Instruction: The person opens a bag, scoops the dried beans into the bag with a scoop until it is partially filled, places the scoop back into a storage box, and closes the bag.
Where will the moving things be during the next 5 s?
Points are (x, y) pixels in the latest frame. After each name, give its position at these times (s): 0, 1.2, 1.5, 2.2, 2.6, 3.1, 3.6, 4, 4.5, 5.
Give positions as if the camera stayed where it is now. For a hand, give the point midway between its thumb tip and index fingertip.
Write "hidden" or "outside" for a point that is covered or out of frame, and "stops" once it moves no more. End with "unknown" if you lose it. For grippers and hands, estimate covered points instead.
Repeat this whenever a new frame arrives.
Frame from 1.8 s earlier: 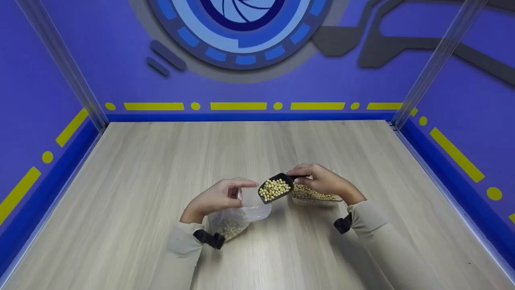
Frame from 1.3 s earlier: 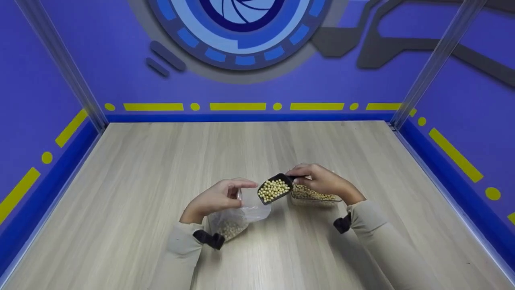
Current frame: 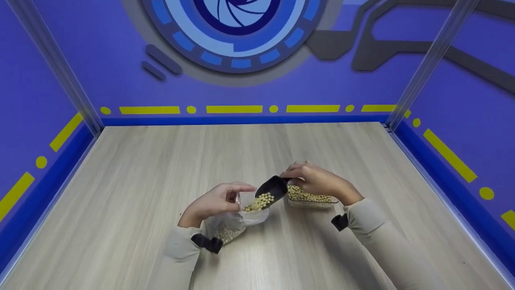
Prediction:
black plastic scoop: (271, 191) (278, 184) (288, 178) (319, 174) (326, 178) (329, 182) (327, 186) (325, 186) (320, 186) (317, 185)
right hand: (287, 184) (293, 178) (303, 174) (333, 170) (339, 176) (339, 179) (339, 182) (335, 183) (333, 182) (330, 182)

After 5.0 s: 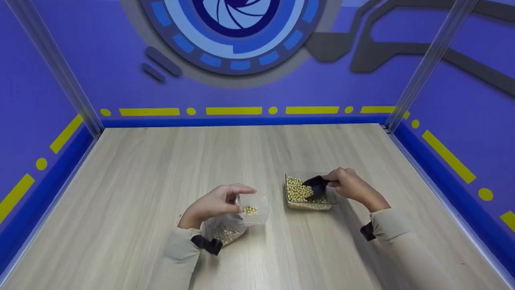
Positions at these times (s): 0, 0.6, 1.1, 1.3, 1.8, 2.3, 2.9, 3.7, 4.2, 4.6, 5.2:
black plastic scoop: (316, 186) (312, 186) (307, 186) (306, 187) (307, 187) (305, 188) (307, 189) (307, 187) (307, 184) (308, 177) (295, 181)
right hand: (329, 183) (325, 185) (319, 186) (319, 186) (318, 186) (319, 186) (320, 185) (322, 183) (324, 182) (323, 177) (311, 179)

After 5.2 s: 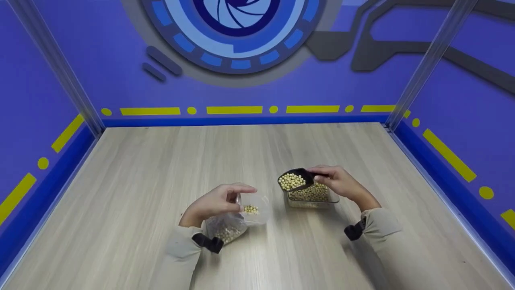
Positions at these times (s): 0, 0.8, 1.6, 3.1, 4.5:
black plastic scoop: (296, 180) (275, 193) (271, 194) (268, 193) (283, 183)
right hand: (312, 178) (293, 188) (288, 189) (286, 185) (300, 178)

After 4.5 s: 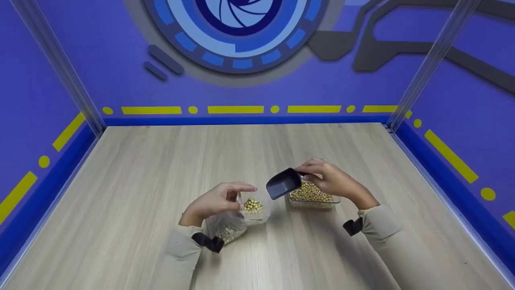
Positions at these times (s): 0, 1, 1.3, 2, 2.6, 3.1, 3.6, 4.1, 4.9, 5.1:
black plastic scoop: (284, 183) (320, 176) (325, 179) (327, 185) (324, 189) (320, 189) (315, 188) (311, 188) stops
right hand: (301, 178) (335, 172) (339, 175) (340, 181) (336, 184) (332, 185) (327, 186) (323, 186) stops

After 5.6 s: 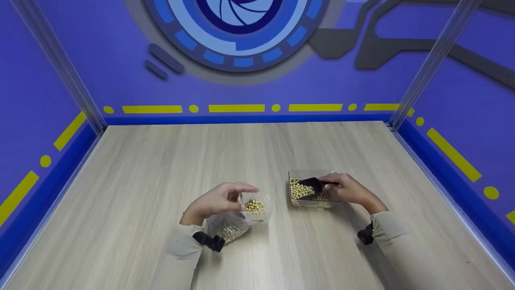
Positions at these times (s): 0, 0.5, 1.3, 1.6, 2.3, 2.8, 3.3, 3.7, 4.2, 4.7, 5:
black plastic scoop: (309, 187) (309, 187) (307, 187) (308, 188) (311, 185) (311, 176) (303, 174) (289, 182) (277, 190) (271, 195) (270, 195)
right hand: (324, 186) (324, 185) (321, 187) (324, 185) (326, 183) (327, 174) (318, 173) (306, 179) (294, 185) (288, 188) (287, 189)

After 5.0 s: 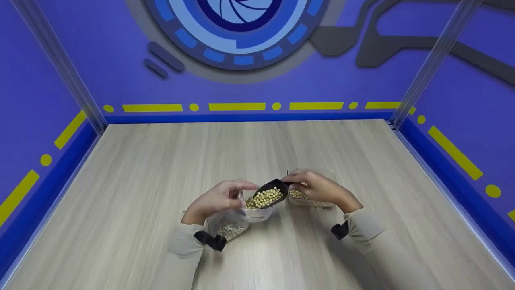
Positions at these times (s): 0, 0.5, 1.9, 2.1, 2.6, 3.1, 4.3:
black plastic scoop: (270, 193) (269, 194) (274, 183) (274, 182) (282, 177) (299, 173) (308, 184)
left hand: (254, 199) (254, 200) (251, 193) (249, 192) (247, 192) stops
right hand: (288, 187) (288, 187) (290, 176) (291, 175) (299, 172) (316, 171) (323, 183)

